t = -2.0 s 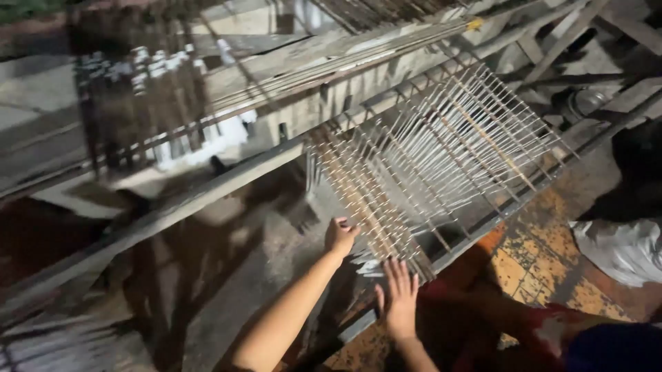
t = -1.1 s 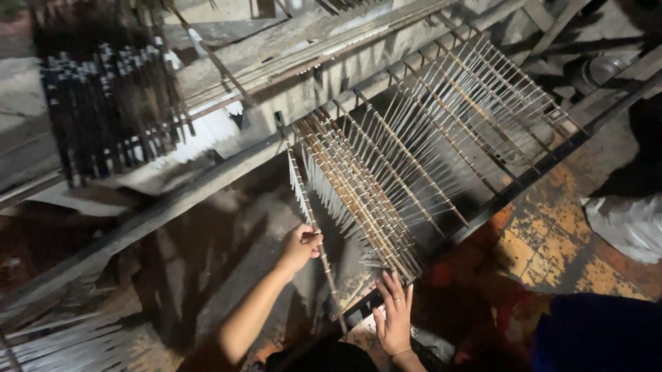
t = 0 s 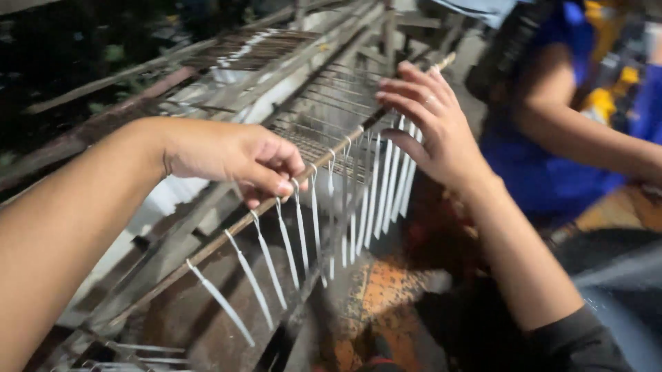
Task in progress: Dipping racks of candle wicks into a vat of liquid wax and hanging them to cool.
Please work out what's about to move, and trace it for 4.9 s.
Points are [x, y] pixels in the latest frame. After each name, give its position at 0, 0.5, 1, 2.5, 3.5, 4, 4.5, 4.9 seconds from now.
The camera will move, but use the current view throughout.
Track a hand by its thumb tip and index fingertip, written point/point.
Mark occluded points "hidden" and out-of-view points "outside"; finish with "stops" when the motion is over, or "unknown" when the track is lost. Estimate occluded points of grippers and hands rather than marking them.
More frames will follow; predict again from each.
wooden rod with hanging wax-coated wicks: [316, 191] [574, 356] outside outside outside outside outside outside
left hand: [287, 192]/[297, 194] [519, 342]/[519, 339] outside outside outside outside outside outside
right hand: [385, 135]/[381, 100] outside outside outside outside outside outside outside

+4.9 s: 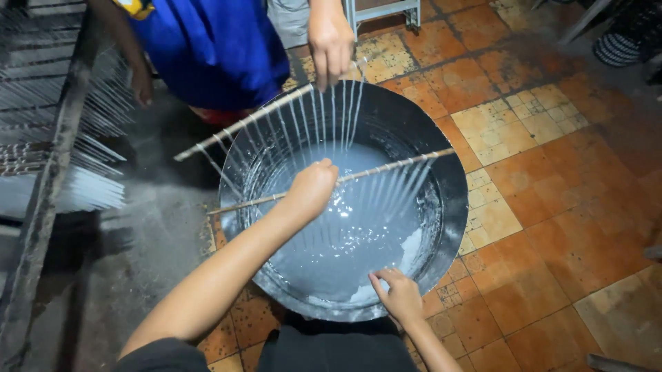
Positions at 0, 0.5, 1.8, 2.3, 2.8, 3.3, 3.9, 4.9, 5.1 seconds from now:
wooden rod with hanging wax-coated wicks: [339, 189] [338, 200] [341, 210] [348, 202] [346, 190] [337, 196] [348, 185] [335, 192] [338, 195]
left hand: [318, 186]/[327, 187] [325, 212]/[326, 209] [333, 209]/[332, 212] [344, 190]/[334, 189] [348, 164]/[343, 151] [318, 177]/[311, 156] [351, 169]/[349, 151] [333, 194]/[331, 192] [333, 199]/[332, 198]
right hand: [370, 276]/[371, 278] [370, 272]/[371, 274] [391, 209]/[388, 198] [390, 193]/[384, 178] [412, 161]/[379, 144] [414, 167]/[374, 150] [410, 164]/[377, 149] [357, 275]/[361, 253] [361, 271]/[364, 252]

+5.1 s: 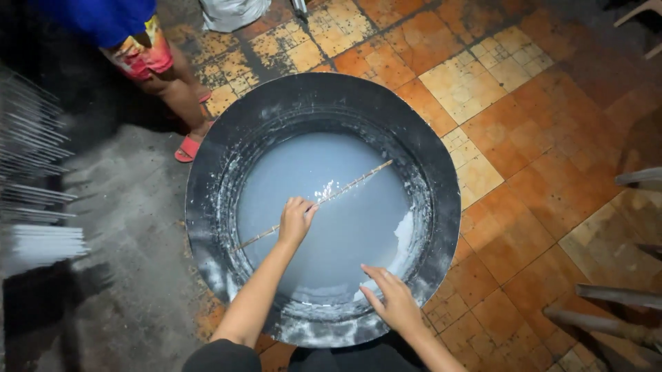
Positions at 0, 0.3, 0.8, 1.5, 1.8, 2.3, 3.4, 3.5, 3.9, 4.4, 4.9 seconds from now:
wooden rod with hanging wax-coated wicks: [321, 203] [321, 196] [332, 247] [339, 291] [330, 269] [316, 232] [325, 211] [326, 216] [330, 222] [327, 217] [344, 235]
left hand: [317, 208]/[315, 207] [318, 195]/[314, 195] [322, 226]/[315, 218] [335, 264]/[329, 252] [329, 254]/[320, 252] [308, 215]/[299, 214] [329, 225]/[324, 224] [330, 229]/[326, 228] [331, 233]/[327, 232] [329, 222]/[322, 222] [343, 232]/[329, 225]
right hand: [362, 289]/[361, 267] [369, 284]/[364, 269] [391, 208]/[388, 184] [382, 272]/[362, 261] [478, 211]/[472, 184] [465, 179]/[468, 154] [376, 286]/[375, 277] [376, 285]/[374, 278] [376, 284]/[374, 281] [373, 287]/[372, 275] [391, 217]/[378, 202]

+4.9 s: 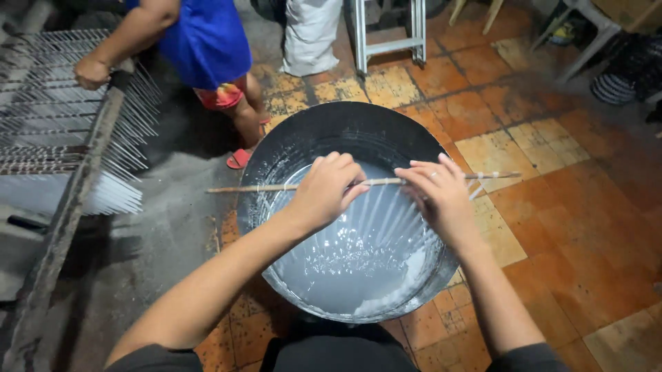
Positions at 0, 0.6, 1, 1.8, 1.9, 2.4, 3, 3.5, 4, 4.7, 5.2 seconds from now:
wooden rod with hanging wax-coated wicks: [367, 194] [360, 189] [358, 189] [354, 180] [350, 182] [345, 209] [345, 178] [357, 174] [353, 188] [347, 188] [354, 206]
left hand: [368, 189]/[358, 184] [283, 184]/[285, 173] [291, 185]/[290, 165] [352, 174]/[342, 170] [348, 179]/[338, 177] [338, 212]/[331, 212] [347, 164]/[336, 169] [356, 157]/[341, 156] [352, 169]/[340, 169] [350, 178]/[340, 180] [349, 213]/[340, 216]
right hand: [405, 191]/[398, 173] [407, 172]/[400, 161] [409, 171]/[400, 159] [386, 180]/[384, 151] [390, 186]/[388, 159] [372, 282]/[373, 273] [371, 288]/[373, 281] [471, 220]/[462, 213] [477, 178]/[463, 149] [401, 252]/[397, 223] [380, 279]/[381, 270]

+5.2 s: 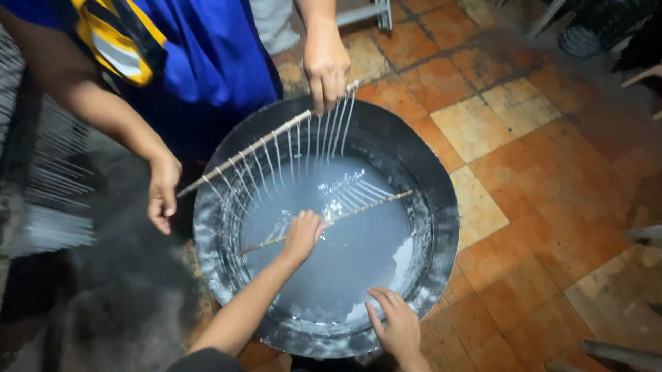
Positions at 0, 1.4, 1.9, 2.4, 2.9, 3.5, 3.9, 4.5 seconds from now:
wooden rod with hanging wax-coated wicks: [331, 215] [334, 217] [349, 233] [359, 239] [382, 254] [411, 283] [436, 305] [453, 321]
left hand: [326, 224]/[317, 228] [329, 211]/[319, 214] [350, 209]/[328, 201] [364, 211]/[340, 205] [309, 262]/[293, 231] [194, 356]/[198, 308] outside/[185, 339] [503, 328]/[479, 311]
right hand: [368, 305]/[367, 292] [368, 309]/[368, 304] [403, 206]/[402, 182] [425, 193]/[422, 172] [465, 191]/[458, 177] [503, 202]/[501, 185] [532, 208]/[528, 191] [546, 242]/[552, 229]

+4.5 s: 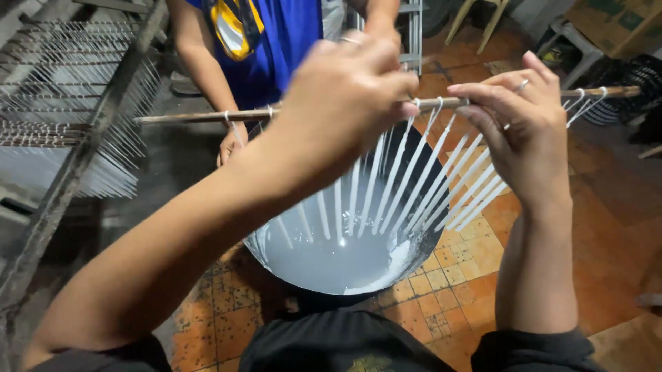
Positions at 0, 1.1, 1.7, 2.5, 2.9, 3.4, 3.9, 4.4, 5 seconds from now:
wooden rod with hanging wax-coated wicks: [398, 139] [346, 199] [338, 221] [345, 169] [340, 140] [322, 148] [319, 157] [325, 160] [334, 167]
left hand: [416, 112]/[403, 97] [332, 203]/[332, 204] [329, 229]/[335, 227] [346, 153]/[339, 154] [346, 124]/[335, 123] [333, 126]/[324, 123] [331, 140]/[323, 137] [336, 144]/[324, 134] [341, 154]/[335, 149]
right hand: [458, 107]/[456, 89] [363, 250]/[365, 244] [362, 250]/[364, 250] [363, 259]/[364, 257] [362, 264]/[366, 268] [403, 118]/[399, 95] [386, 146]/[384, 128] [401, 142]/[397, 127] [411, 151]/[405, 136]

